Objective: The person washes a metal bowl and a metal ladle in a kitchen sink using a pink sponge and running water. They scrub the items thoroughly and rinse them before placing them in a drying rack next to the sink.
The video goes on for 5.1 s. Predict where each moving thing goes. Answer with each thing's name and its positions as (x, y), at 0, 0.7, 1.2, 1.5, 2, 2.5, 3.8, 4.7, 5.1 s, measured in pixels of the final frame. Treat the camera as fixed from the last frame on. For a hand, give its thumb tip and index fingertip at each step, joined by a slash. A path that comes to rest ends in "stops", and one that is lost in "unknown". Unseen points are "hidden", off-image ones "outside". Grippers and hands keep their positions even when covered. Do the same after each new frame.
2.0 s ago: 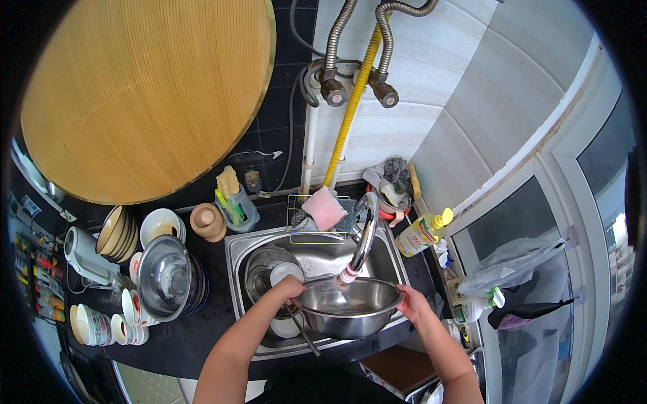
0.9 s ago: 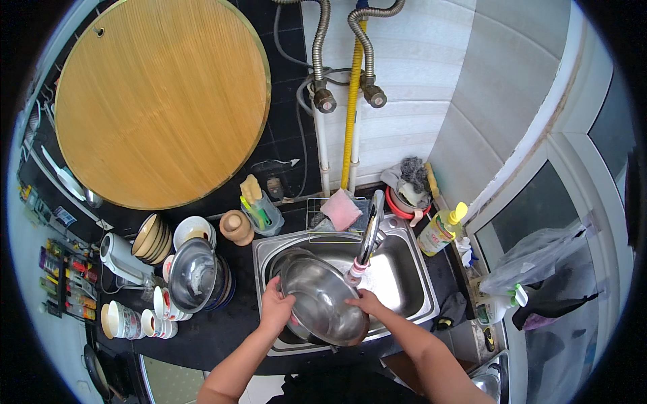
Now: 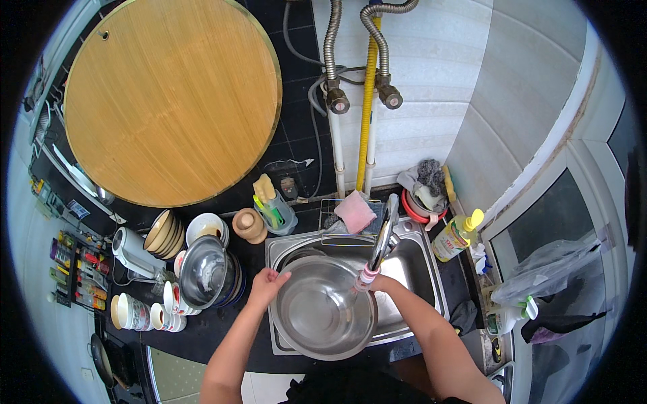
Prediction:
large steel bowl: (323, 307) (332, 302) (347, 305) (339, 307) (328, 298) (329, 300) (332, 295) (335, 300) (340, 297)
left hand: (286, 277)/(279, 280) (302, 312)/(300, 314) (304, 298)/(298, 296) (299, 296)/(300, 292) (294, 311)/(294, 313) (296, 321)/(291, 323) (314, 330)/(308, 319) (299, 318)/(297, 311) (304, 308)/(299, 306)
right hand: (353, 289)/(353, 284) (369, 301)/(369, 293) (378, 281)/(379, 272) (363, 278)/(366, 270) (353, 286)/(355, 280) (359, 282)/(362, 275) (344, 315)/(352, 293) (379, 297)/(388, 288) (385, 303)/(395, 294)

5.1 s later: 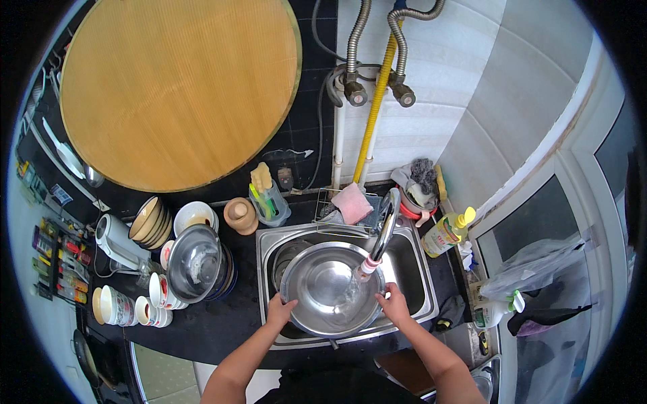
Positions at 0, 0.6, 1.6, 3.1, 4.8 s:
large steel bowl: (333, 290) (339, 290) (348, 297) (358, 293) (356, 289)
left hand: (297, 301)/(291, 299) (308, 295)/(302, 292) (309, 288)/(305, 277) (318, 286)/(318, 280) (344, 278)/(342, 283)
right hand: (378, 296)/(387, 288) (378, 305)/(386, 301) (396, 292)/(396, 297) (406, 287)/(408, 291) (373, 270)/(384, 259)

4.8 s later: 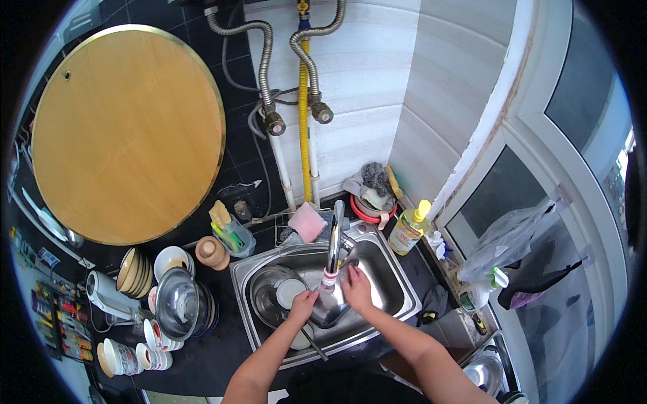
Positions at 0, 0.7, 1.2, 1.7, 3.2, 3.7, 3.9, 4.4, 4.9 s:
large steel bowl: (332, 301) (326, 304) (326, 303) (332, 304) (311, 313) (306, 319) (308, 321) (269, 320) (274, 342)
left hand: (317, 293)/(317, 298) (302, 291)/(308, 298) (302, 284)/(308, 294) (303, 275)/(311, 285) (265, 310)/(275, 312) (267, 323)/(269, 316) (272, 322)/(274, 315) (249, 330)/(243, 313) (272, 381)/(271, 375)
right hand: (342, 280)/(352, 267) (325, 293)/(333, 276) (350, 278)/(356, 272) (361, 288)/(366, 283) (356, 323)/(348, 316) (347, 331)/(341, 326) (350, 334)/(344, 331) (339, 339)/(336, 332) (357, 316)/(333, 333)

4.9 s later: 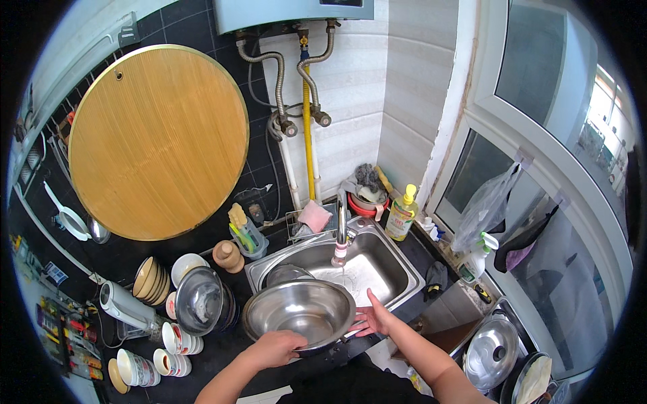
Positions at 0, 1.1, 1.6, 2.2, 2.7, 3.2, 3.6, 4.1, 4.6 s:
large steel bowl: (299, 315) (366, 286) (334, 318) (355, 336) (489, 311) (535, 347) (535, 346) (533, 337) (533, 337)
left hand: (300, 356)/(299, 348) (316, 333)/(307, 317) (306, 285)/(298, 294) (334, 295)/(330, 301) (381, 302)/(380, 304) (370, 283)/(368, 283) (366, 285)/(367, 284) (350, 294)/(351, 291) (296, 326)/(292, 319)
right hand: (369, 291)/(349, 313) (398, 297)/(400, 286) (353, 327)/(349, 327) (363, 334)/(363, 343) (488, 351)/(499, 340) (516, 378)/(524, 386) (517, 373)/(524, 380) (513, 361)/(500, 364) (386, 301)/(384, 297)

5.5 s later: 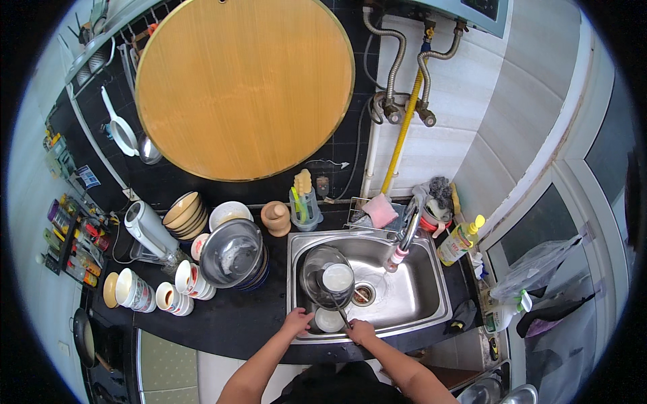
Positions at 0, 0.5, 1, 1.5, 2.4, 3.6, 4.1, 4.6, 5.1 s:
medium steel bowl: (327, 277) (328, 274) (325, 276) (326, 275) (331, 278) (317, 270) (341, 276) (359, 259) (381, 286)
metal ladle: (340, 309) (345, 313) (349, 306) (373, 301) (409, 298) (361, 292) (374, 311) (337, 273) (337, 273)
small white bowl: (338, 278) (338, 278) (337, 274) (341, 276) (388, 275) stops
left hand: (314, 315)/(304, 311) (325, 300)/(310, 299) (321, 309)/(305, 301) (319, 309)/(303, 302) (319, 307)/(307, 304) (293, 308)/(292, 303) (321, 308)/(315, 305) (337, 297)/(323, 268) (358, 312)/(359, 306)
right hand: (346, 330)/(351, 324) (353, 314)/(357, 322) (346, 291)/(347, 310) (349, 294)/(351, 301) (393, 291)/(395, 299) (353, 308)/(350, 303) (366, 304)/(364, 304) (376, 306)/(375, 303) (374, 300)/(379, 289)

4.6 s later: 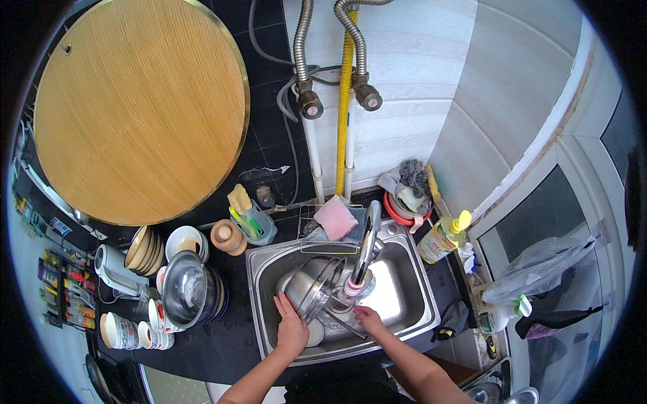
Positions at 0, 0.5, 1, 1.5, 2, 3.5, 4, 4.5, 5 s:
medium steel bowl: (310, 289) (349, 303) (353, 303) (346, 304) (321, 297) (352, 321) (358, 318) (375, 319) (356, 310)
left hand: (301, 321)/(279, 294) (328, 333)/(331, 322) (329, 335)/(332, 325) (324, 335)/(323, 321) (310, 332)/(288, 314) (321, 342)/(327, 339) (320, 319)/(320, 318) (343, 309)/(339, 308) (334, 332)/(322, 311)
right hand: (355, 313)/(355, 308) (350, 311)/(355, 297) (333, 317)/(335, 296) (319, 334)/(313, 315) (331, 329)/(334, 312) (336, 304)/(325, 287) (393, 306)/(396, 306) (415, 310)/(419, 310) (390, 327)/(400, 311)

